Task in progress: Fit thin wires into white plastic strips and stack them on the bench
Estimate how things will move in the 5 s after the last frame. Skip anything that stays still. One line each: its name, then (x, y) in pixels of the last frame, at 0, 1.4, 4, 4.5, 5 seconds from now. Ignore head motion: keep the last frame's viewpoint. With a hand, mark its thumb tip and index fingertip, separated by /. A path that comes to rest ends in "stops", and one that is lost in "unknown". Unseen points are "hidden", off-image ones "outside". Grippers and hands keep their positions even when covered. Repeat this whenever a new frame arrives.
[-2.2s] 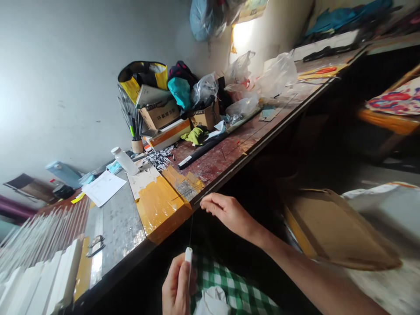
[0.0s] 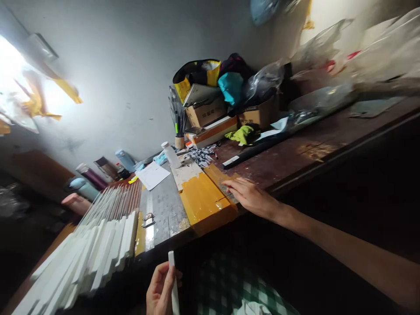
white plastic strip with thin wire: (174, 283) (155, 297) hidden outside outside
white cloth: (251, 309) (251, 309) outside outside outside
left hand: (174, 265)/(174, 266) (153, 273)/(153, 273) unknown
right hand: (230, 192)/(219, 188) (161, 248)/(145, 243) outside outside/(261, 314) (262, 284)/(257, 280)

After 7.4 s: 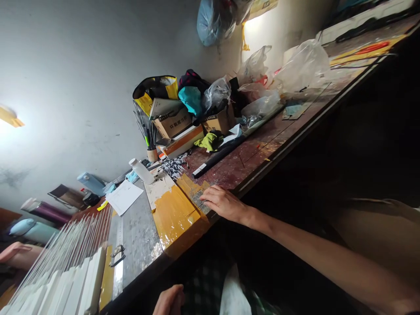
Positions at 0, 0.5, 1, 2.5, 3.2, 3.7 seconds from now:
white plastic strip with thin wire: hidden hidden hidden (91, 313) (194, 271) (224, 252)
right hand: (205, 202)/(200, 203) (202, 200)/(200, 204) (205, 199)/(197, 199) (209, 312)/(201, 312) (231, 294)/(233, 303) (261, 285)/(261, 290)

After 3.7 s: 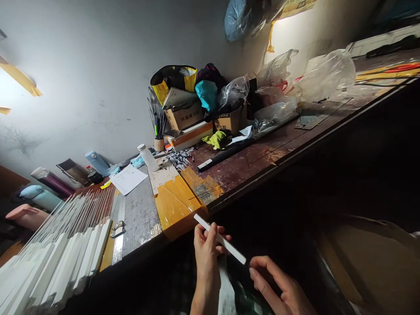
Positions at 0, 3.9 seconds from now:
white plastic strip with thin wire: (220, 239) (202, 264)
left hand: (214, 221)/(212, 227) (202, 249)/(212, 249)
right hand: (250, 270)/(250, 274) (254, 281)/(255, 304)

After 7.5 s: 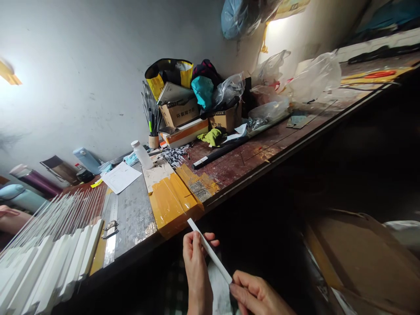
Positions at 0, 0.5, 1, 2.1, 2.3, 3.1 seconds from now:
white plastic strip with thin wire: (210, 251) (207, 253) (198, 264) (217, 257) (214, 254) (180, 266)
left hand: (196, 231)/(203, 236) (192, 234)/(199, 237) (195, 241)/(204, 242) (220, 265)/(218, 263) (214, 261)/(213, 259) (178, 251)/(185, 250)

